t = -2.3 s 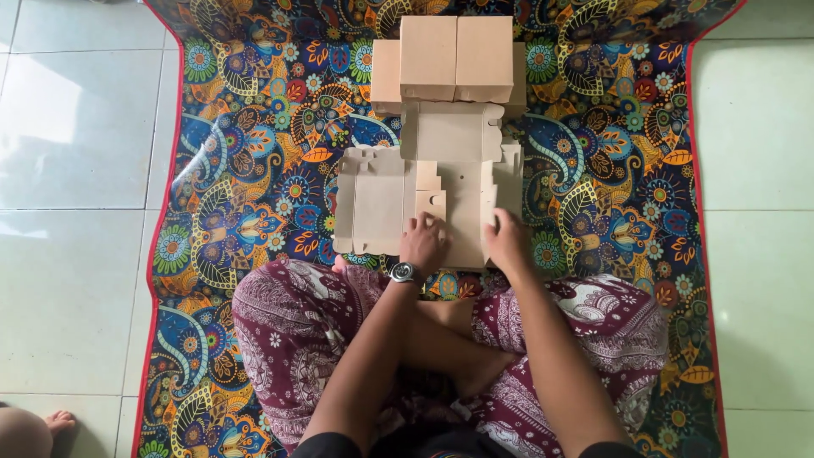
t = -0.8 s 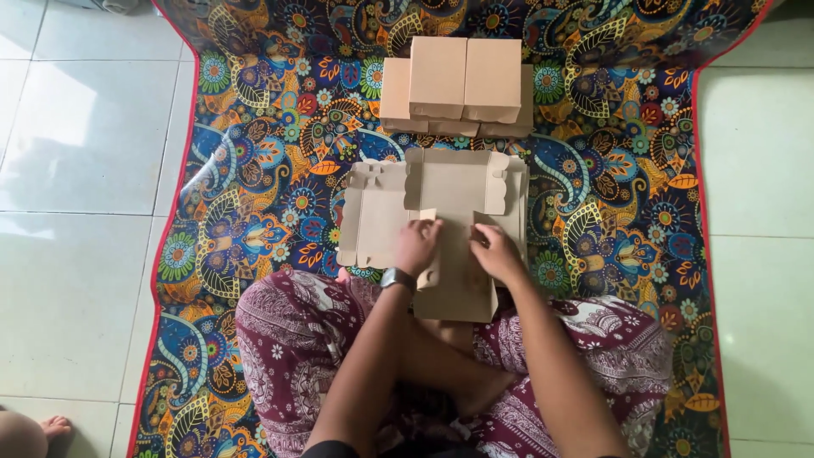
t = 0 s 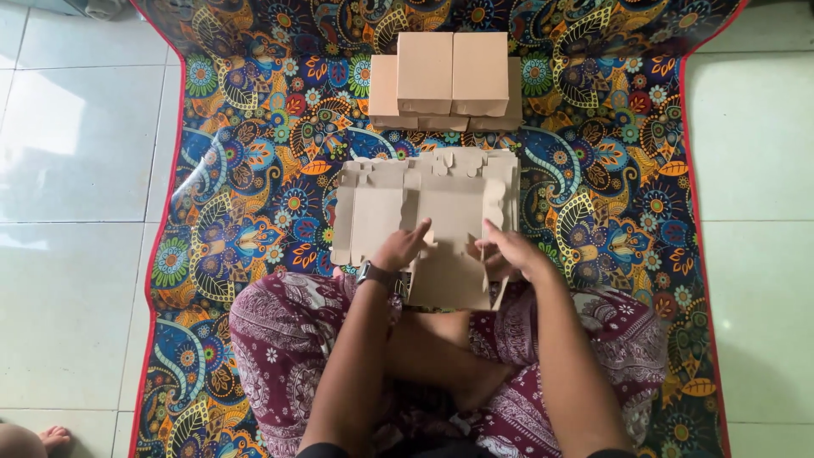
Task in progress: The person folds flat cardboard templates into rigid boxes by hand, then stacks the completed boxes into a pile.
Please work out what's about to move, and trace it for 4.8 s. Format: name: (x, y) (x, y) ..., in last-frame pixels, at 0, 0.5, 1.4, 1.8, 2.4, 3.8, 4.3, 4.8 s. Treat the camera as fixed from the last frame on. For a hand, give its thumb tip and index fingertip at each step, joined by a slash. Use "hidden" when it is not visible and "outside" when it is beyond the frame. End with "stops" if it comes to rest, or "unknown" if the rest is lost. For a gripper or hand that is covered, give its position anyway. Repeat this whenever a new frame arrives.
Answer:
brown cardboard box template: (453, 242) (450, 263) (447, 263) (449, 261) (455, 248) (468, 203) stops
left hand: (429, 217)/(423, 250) (428, 214)/(425, 216) (422, 214)/(403, 191) (424, 212)/(421, 187) (418, 192)/(415, 169) (409, 228)/(407, 221) (428, 249)/(419, 227) (429, 253)/(418, 235)
right hand: (480, 217)/(482, 240) (475, 227)/(478, 214) (467, 225)/(473, 198) (464, 228)/(470, 197) (505, 209)/(511, 184) (446, 255)/(445, 260) (442, 256)/(439, 254) (437, 257)/(434, 258)

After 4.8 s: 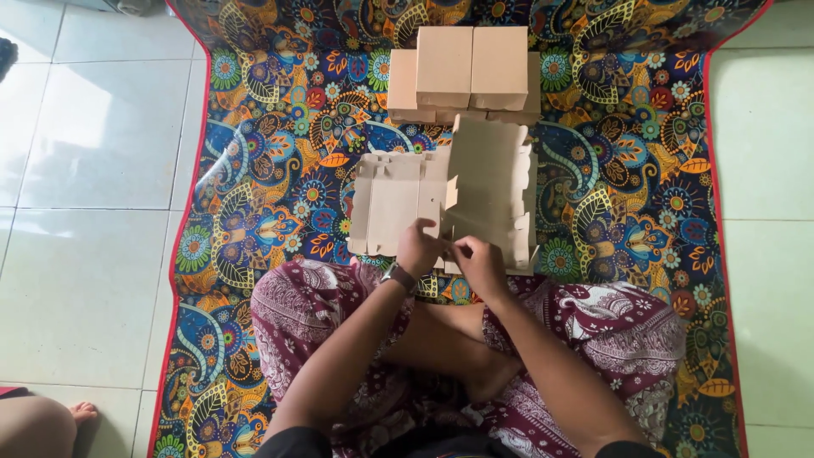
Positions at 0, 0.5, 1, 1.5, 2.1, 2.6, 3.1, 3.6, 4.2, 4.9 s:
brown cardboard box template: (488, 195) (484, 194) (482, 200) (482, 204) (462, 198) (461, 196) (454, 187) stops
left hand: (444, 245)/(434, 227) (441, 239)/(430, 228) (452, 250)/(441, 252) (442, 260)/(438, 238) (484, 264)/(478, 238) (495, 269)/(486, 269) (469, 237)/(467, 236) (467, 240)/(471, 230) (466, 239)/(471, 230) (467, 241)/(477, 229)
right hand: (452, 248)/(450, 249) (454, 247)/(452, 241) (457, 262)/(448, 250) (460, 251)/(461, 236) (501, 238)/(506, 232) (483, 250)/(500, 223) (500, 233)/(519, 208) (485, 233)/(504, 213) (480, 233)/(493, 219) (482, 235)/(482, 230)

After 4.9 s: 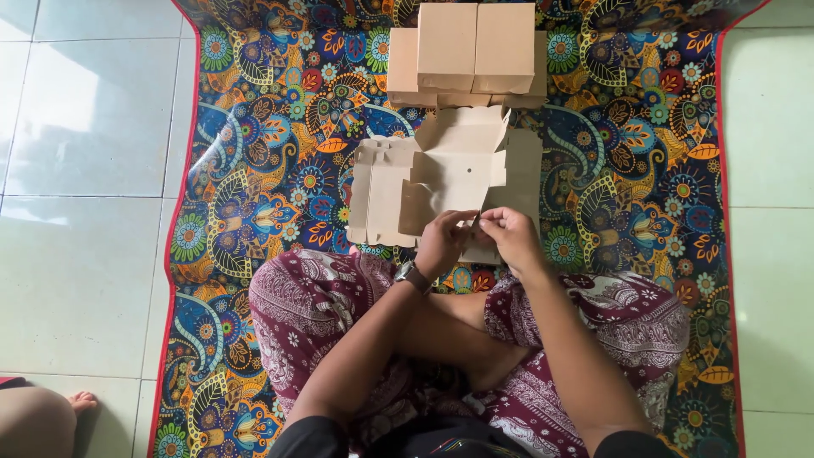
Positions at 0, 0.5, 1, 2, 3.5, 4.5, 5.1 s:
brown cardboard box template: (455, 177) (455, 179) (459, 180) (498, 228) (504, 201) (453, 179) (408, 201)
left hand: (466, 228)/(477, 215) (466, 235)/(477, 208) (455, 205)/(412, 175) (467, 229)/(466, 228) (469, 222)/(452, 218) (417, 194)/(403, 186) (434, 203)/(431, 194)
right hand: (481, 222)/(482, 217) (473, 232)/(486, 215) (505, 231)/(513, 208) (515, 200)/(517, 189) (468, 225)/(466, 220) (490, 216)/(510, 194) (456, 233)/(466, 218)

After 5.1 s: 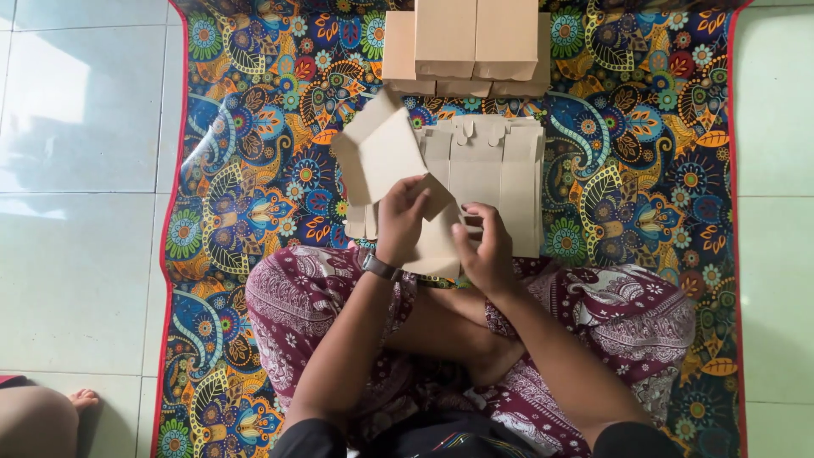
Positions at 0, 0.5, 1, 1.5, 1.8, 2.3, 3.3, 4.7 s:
brown cardboard box template: (404, 191) (417, 186) (417, 185) (437, 179) (460, 180) (459, 203) (478, 208) (481, 209)
left hand: (431, 192)/(428, 182) (462, 212)/(466, 202) (460, 212)/(461, 203) (465, 223)/(470, 206) (426, 189)/(413, 174) (406, 179)/(407, 173) (452, 202)/(455, 199) (463, 210)/(461, 206)
right hand: (455, 224)/(466, 207) (475, 208)/(471, 226) (473, 208)/(466, 217) (466, 209)/(477, 198) (478, 210)/(498, 186) (501, 203)/(535, 168) (468, 205)/(469, 208) (467, 207)/(469, 211)

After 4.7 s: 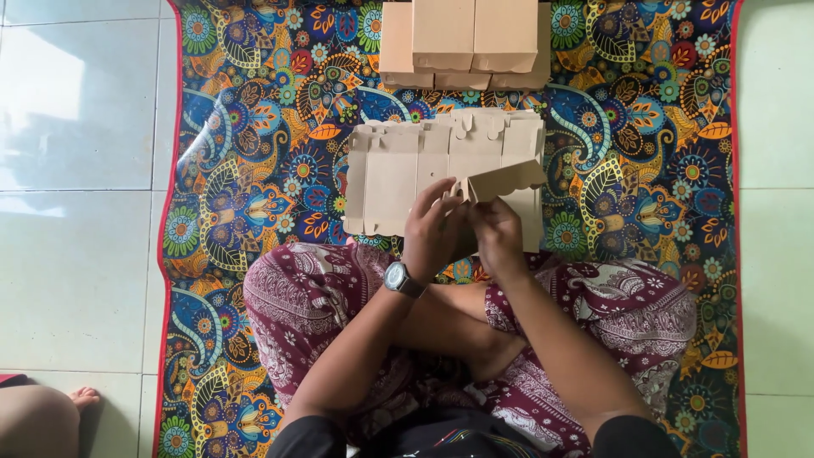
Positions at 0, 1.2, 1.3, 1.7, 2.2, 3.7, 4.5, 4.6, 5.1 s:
brown cardboard box template: (481, 206) (443, 201) (442, 195) (439, 195) (437, 195) (464, 184) (462, 173) (461, 176) (466, 188)
left hand: (462, 207)/(460, 202) (398, 175)/(384, 150) (415, 179)/(377, 161) (451, 203)/(449, 194) (459, 209)/(462, 198) (413, 173)/(402, 140) (422, 165)/(417, 128) (418, 164)/(417, 131) (414, 206)/(429, 182)
right hand: (466, 204)/(468, 208) (508, 189)/(504, 191) (503, 190)/(498, 194) (474, 204)/(474, 208) (470, 205)/(473, 209) (523, 171)/(543, 149) (493, 169)/(505, 127) (493, 172)/(506, 149) (517, 190)/(498, 172)

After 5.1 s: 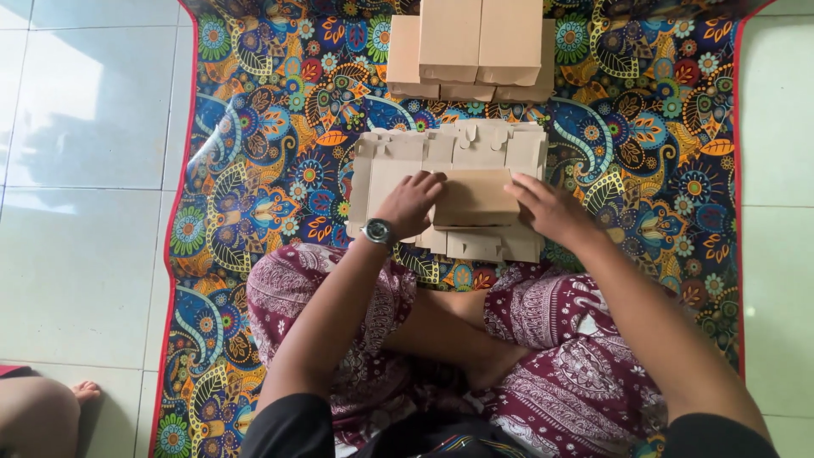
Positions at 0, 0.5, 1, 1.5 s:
left hand: (424, 214)/(440, 190) (438, 227)/(467, 190) (447, 213)/(464, 177) (470, 222)/(467, 154)
right hand: (526, 203)/(508, 183) (519, 225)/(500, 197) (507, 220)/(500, 187) (496, 206)/(509, 175)

